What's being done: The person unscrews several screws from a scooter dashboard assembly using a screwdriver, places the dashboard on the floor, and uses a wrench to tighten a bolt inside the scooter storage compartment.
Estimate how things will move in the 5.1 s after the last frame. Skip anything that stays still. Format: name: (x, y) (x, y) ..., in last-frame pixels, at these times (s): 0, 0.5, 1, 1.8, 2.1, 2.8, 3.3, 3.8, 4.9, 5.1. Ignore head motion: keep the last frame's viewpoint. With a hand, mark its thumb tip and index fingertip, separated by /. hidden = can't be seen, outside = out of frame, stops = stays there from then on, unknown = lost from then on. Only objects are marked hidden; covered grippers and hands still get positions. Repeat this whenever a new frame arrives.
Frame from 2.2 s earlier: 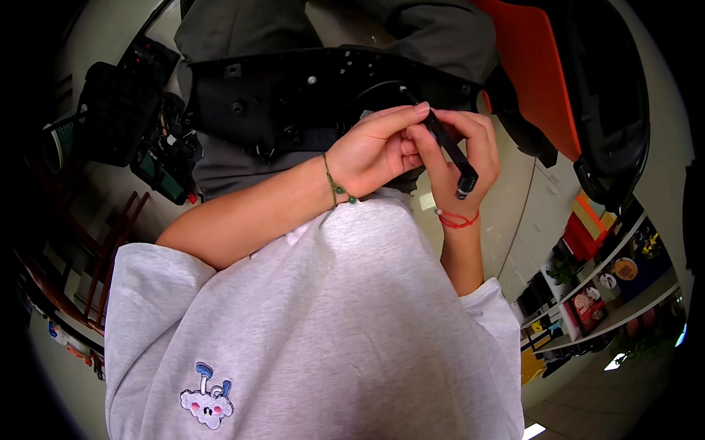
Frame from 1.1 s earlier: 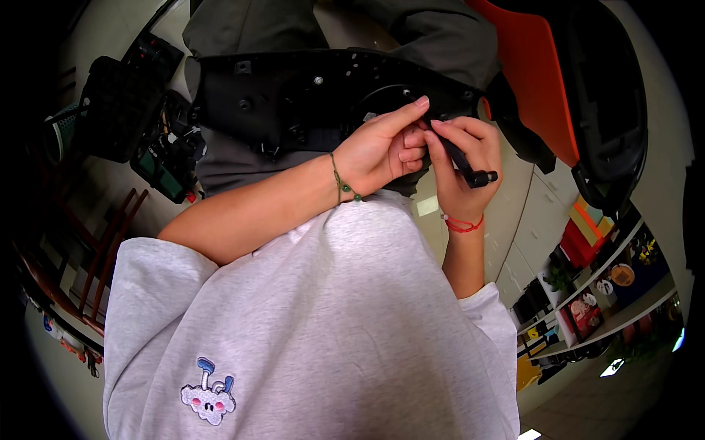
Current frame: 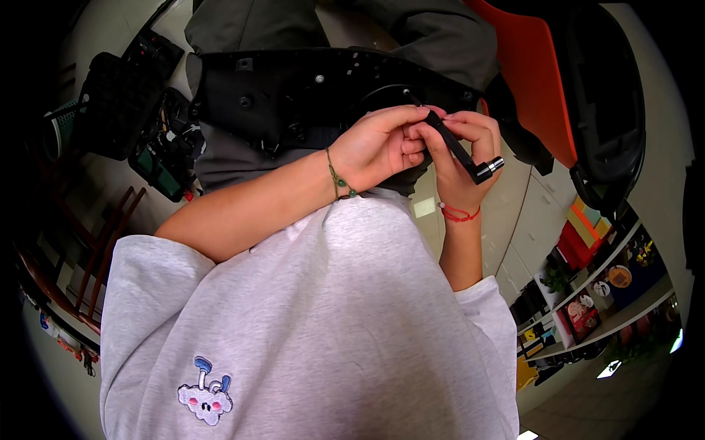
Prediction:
black L-shaped socket wrench: (452, 142) (444, 139) (439, 142) (444, 140) (449, 134) (438, 142) (439, 143) (441, 141) (407, 153) (553, 135)
black scooter dashboard panel: (331, 98) (331, 98) (331, 98) (331, 98) (331, 98) (331, 98) (328, 97) (334, 99) (366, 91) (366, 91)
left hand: (422, 101)/(427, 119) (421, 97)/(435, 116) (417, 96)/(424, 119) (417, 101)/(425, 119) (416, 99)/(427, 117) (411, 136)/(411, 142) (393, 156)/(394, 142) (383, 150)/(394, 141) (365, 126)/(388, 122) (400, 128)/(417, 113)
right hand: (426, 129)/(449, 124) (420, 132)/(441, 118) (421, 130)/(435, 112) (427, 129)/(445, 110) (424, 127)/(444, 117) (424, 137)/(433, 117) (424, 145)/(440, 127) (462, 145)/(455, 127) (425, 183)/(427, 159) (561, 147)/(562, 125)

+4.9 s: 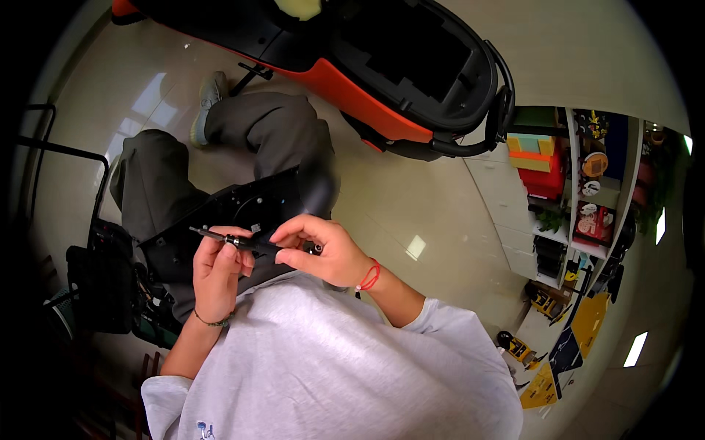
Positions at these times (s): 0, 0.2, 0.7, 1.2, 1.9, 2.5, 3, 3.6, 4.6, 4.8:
black L-shaped socket wrench: (262, 245) (335, 158) hidden hidden hidden hidden hidden hidden hidden hidden
red-handled screwdriver: hidden hidden hidden (373, 91) (373, 91) (368, 88) (416, 49) (511, 126) (373, 204) (366, 204)
glossy black curved trim cover: (495, 115) (495, 115) (495, 115) (495, 115) (495, 115) (495, 115) (494, 116) (492, 116) (334, 211) (327, 214)
left hand: (228, 246)/(244, 233) (246, 235)/(255, 217) (217, 258)/(220, 253) (208, 251)/(211, 247) (201, 245)/(203, 240) (200, 245)/(204, 241) (197, 245)/(201, 239) (187, 262)/(193, 255) unknown
right hand: (283, 256)/(276, 240) (348, 159)/(339, 144) (400, 52)/(398, 53) (371, 72)/(371, 73) (344, 73)/(343, 74) (347, 73)/(352, 80) (426, 59)/(430, 66) (487, 109)/(506, 104) (350, 228)/(350, 190) (342, 230)/(341, 193)

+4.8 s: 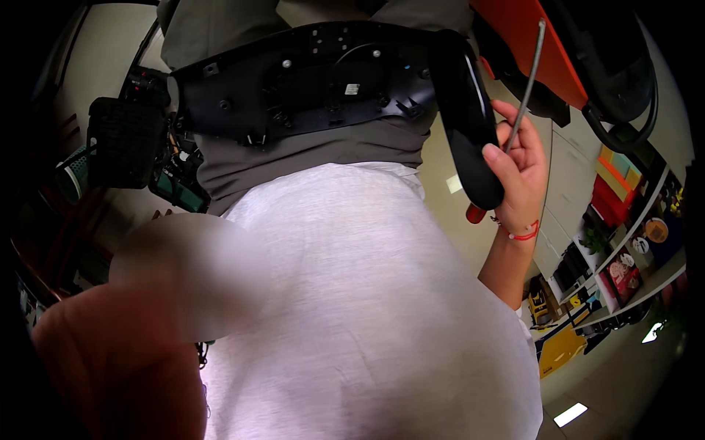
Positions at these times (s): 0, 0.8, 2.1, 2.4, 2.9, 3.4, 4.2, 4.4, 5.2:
black scooter dashboard panel: (319, 82) (326, 80) (330, 94) stops
red-handled screwdriver: (514, 132) (428, 213) (375, 173) (378, 163) (375, 161) (373, 158) stops
glossy black curved trim cover: (466, 119) (372, 160) (343, 164) (343, 159) (339, 157) stops
right hand: (484, 148)/(493, 104) (418, 203)/(413, 192) (388, 171)/(374, 156) (392, 164)/(380, 148) (390, 162)/(378, 150) (386, 160)/(377, 148) stops

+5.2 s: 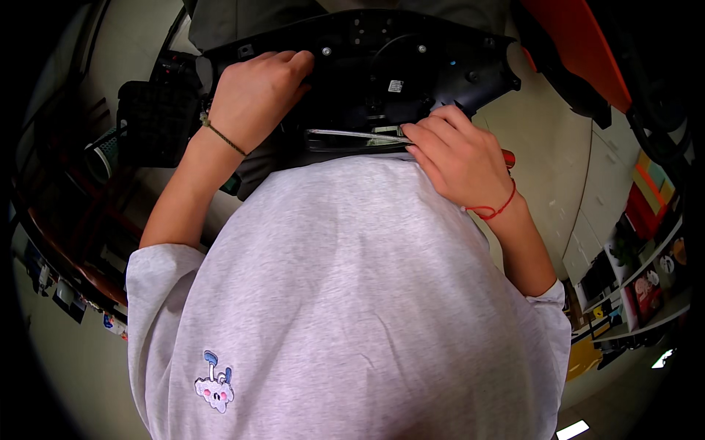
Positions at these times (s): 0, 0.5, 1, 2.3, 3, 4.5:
red-handled screwdriver: (409, 142) (413, 145) (411, 140) (513, 85) (495, 107) (498, 85)
glossy black curved trim cover: (372, 144) (372, 147) (369, 145) (370, 135) (360, 137) (358, 136)
left hand: (303, 83)/(303, 69) (302, 93)/(295, 90) (270, 135)/(274, 136) (279, 115)/(264, 145) (255, 98)/(248, 124) (293, 142)/(271, 152)
right hand: (417, 147)/(414, 133) (423, 147)/(417, 135) (425, 144)/(417, 133) (496, 70)/(501, 63) (483, 94)/(487, 81) (486, 63)/(491, 56)

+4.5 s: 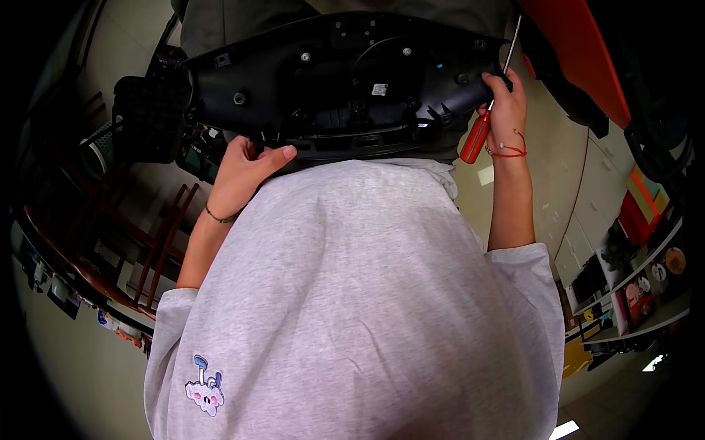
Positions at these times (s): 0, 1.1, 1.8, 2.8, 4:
black scooter dashboard panel: (348, 81) (364, 121) stops
red-handled screwdriver: (497, 93) (524, 203) (516, 179) (501, 171) hidden
left hand: (290, 147)/(267, 155) (366, 70)/(386, 75) (380, 81)/(388, 75) (364, 64)/(390, 67) (363, 40)/(395, 61)
right hand: (486, 72)/(491, 64) (513, 238)/(520, 172) (543, 252)/(546, 220) (541, 243)/(547, 206) unknown

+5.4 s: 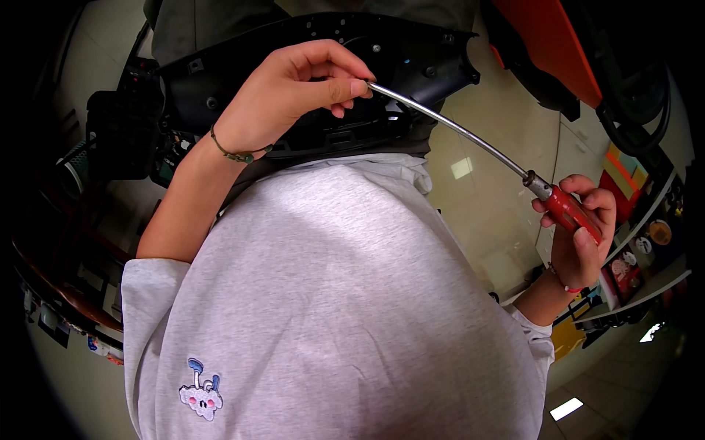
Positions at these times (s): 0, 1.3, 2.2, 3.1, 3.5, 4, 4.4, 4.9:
black scooter dashboard panel: (325, 115) (325, 115) (325, 115) (325, 115) (313, 89) (319, 86) stops
red-handled screwdriver: (506, 159) (454, 135) (437, 154) (449, 151) (443, 152) (441, 152) (432, 145) (426, 142)
small black screw: (368, 85) (392, 108) (365, 111) (362, 112) (363, 113) (362, 114) (355, 115) (349, 118)
left hand: (361, 86)/(370, 79) (381, 107)/(380, 99) (336, 66)/(340, 66) (295, 75)/(304, 71) (290, 4)/outside (338, 24)/(304, 20) (335, 19)/(302, 19) (330, 20)/(296, 23)
right hand: (583, 234)/(585, 195) (544, 159)/(563, 137) (493, 225)/(518, 185) (516, 207)/(520, 183) (495, 214)/(514, 187) (489, 213)/(506, 187) (501, 213)/(522, 179) (489, 215)/(522, 159)

